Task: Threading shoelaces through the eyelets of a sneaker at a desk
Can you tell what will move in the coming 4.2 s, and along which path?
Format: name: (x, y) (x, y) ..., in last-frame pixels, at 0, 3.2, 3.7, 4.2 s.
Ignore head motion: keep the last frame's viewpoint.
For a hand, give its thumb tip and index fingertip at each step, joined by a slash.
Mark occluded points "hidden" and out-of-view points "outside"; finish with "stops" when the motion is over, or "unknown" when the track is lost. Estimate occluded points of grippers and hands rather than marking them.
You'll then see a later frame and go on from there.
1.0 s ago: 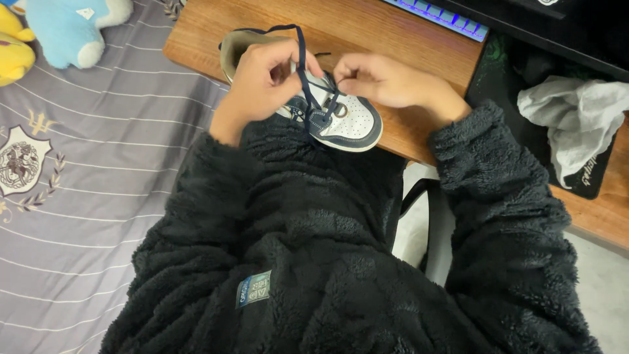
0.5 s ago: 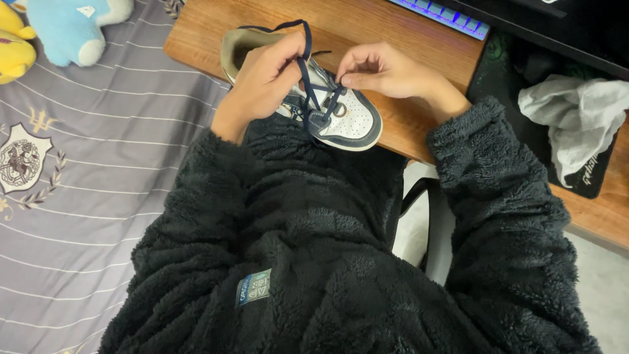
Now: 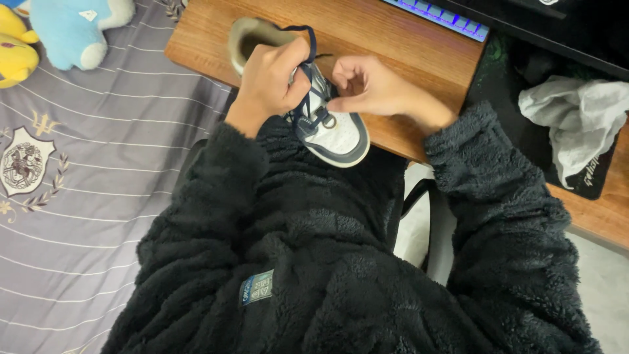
white and navy sneaker: (310, 103) (297, 80) stops
navy shoelace: (307, 88) (357, 103) (356, 113) (344, 112)
left hand: (296, 70)/(297, 66) (316, 122)/(322, 109) (312, 121)/(325, 116) (334, 206)/(340, 197)

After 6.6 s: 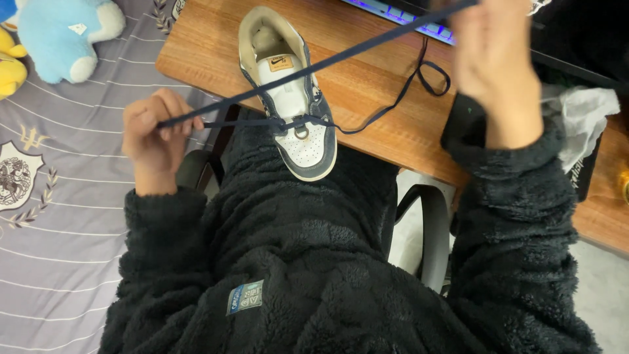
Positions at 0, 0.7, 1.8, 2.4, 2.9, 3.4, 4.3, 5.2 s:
navy shoelace: (280, 122) (279, 112) (313, 109) (313, 111) (315, 111) (314, 112) (315, 114) (307, 116)
left hand: (157, 116)/(166, 138) (176, 112)/(183, 137) (294, 102)/(296, 93) (297, 118)/(298, 119) (303, 119)/(305, 113) (309, 117)/(309, 111) (303, 113)/(300, 107) (294, 113)/(290, 112)
right hand: (477, 5)/(446, 13) (327, 89)/(333, 98) (311, 108)/(323, 107) (314, 111)/(318, 105) (314, 104)/(314, 95) (317, 107)/(318, 95) (319, 106)/(308, 99) (320, 104)/(315, 104)

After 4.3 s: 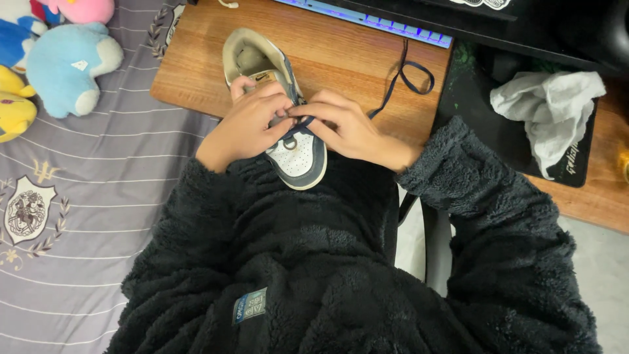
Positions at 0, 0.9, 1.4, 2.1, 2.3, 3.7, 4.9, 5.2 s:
navy shoelace: (301, 124) (294, 127) (284, 128) (294, 127) (287, 127) (282, 123) (276, 128) (273, 123)
left hand: (291, 124)/(287, 118) (281, 125)/(278, 124) (250, 128)/(242, 124) (287, 126)/(275, 124) (275, 123)/(268, 121) (208, 116)/(202, 118) (245, 124)/(234, 124) (176, 122)/(171, 125)
right hand: (302, 117)/(291, 111) (304, 115)/(300, 115) (305, 115)/(297, 113) (305, 118)/(297, 114) (306, 115)/(296, 111) (307, 112)/(302, 110) (318, 116)/(302, 111) (309, 111)/(302, 112)

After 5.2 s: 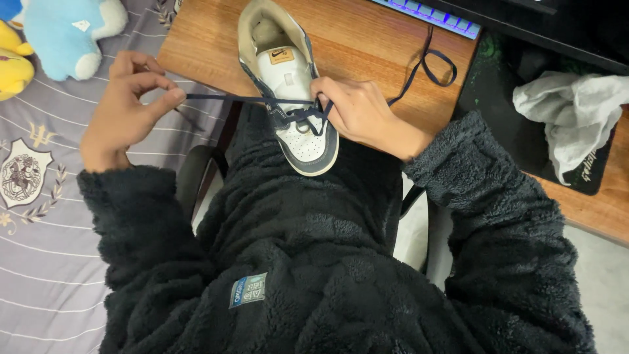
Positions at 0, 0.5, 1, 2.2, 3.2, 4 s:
navy shoelace: (285, 104) (304, 109) (296, 108) (287, 103) stops
left hand: (183, 94)/(178, 97) (296, 100)/(286, 97) (268, 102)/(256, 98) (229, 97)/(226, 105) (222, 91)/(220, 93) (245, 98)/(239, 103)

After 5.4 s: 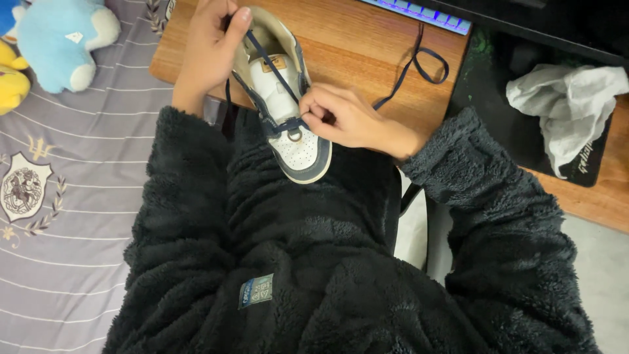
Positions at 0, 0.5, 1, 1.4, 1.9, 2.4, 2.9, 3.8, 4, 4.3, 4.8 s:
navy shoelace: (287, 90) (290, 93) (303, 104) (306, 113) (325, 126) (324, 123) (301, 129) (291, 130) (300, 131) (306, 129) (315, 163)
left hand: (246, 11)/(235, 32) outside/(232, 10) (231, 5)/(209, 0) (197, 38)/(189, 40) (315, 129)/(311, 118) (329, 144)/(320, 136) (286, 201)/(283, 198) (79, 138)/(138, 162) (219, 130)/(223, 108) (306, 154)/(301, 159) (281, 171)/(282, 185)
right hand: (306, 112)/(305, 116) (309, 111)/(323, 109) (440, 43)/(427, 38) (408, 44)/(410, 45) (363, 71)/(380, 64) (326, 119)/(320, 120) (305, 131)/(295, 135) (309, 143)/(303, 139) (309, 165)/(297, 155) (306, 175)/(308, 175) (337, 159)/(349, 162)

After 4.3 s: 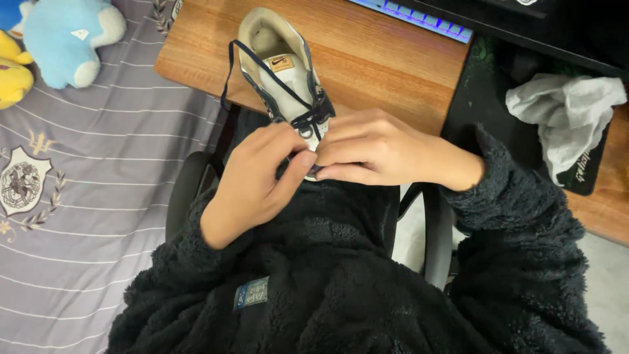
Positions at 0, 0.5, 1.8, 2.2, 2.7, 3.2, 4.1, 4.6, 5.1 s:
navy shoelace: (313, 130) (321, 164) (321, 134) (319, 109) (299, 120) (282, 126) stops
left hand: (312, 155)/(306, 159) (287, 170)/(287, 184) (290, 150)/(291, 164) (258, 138)/(269, 138) (276, 146)/(278, 145) (272, 142)/(273, 143) (276, 125)/(273, 129) stops
right hand: (312, 175)/(313, 175) (343, 159)/(355, 163) (346, 111)/(348, 130) (399, 52)/(443, 64) (309, 102)/(304, 96) (289, 122)/(289, 124) stops

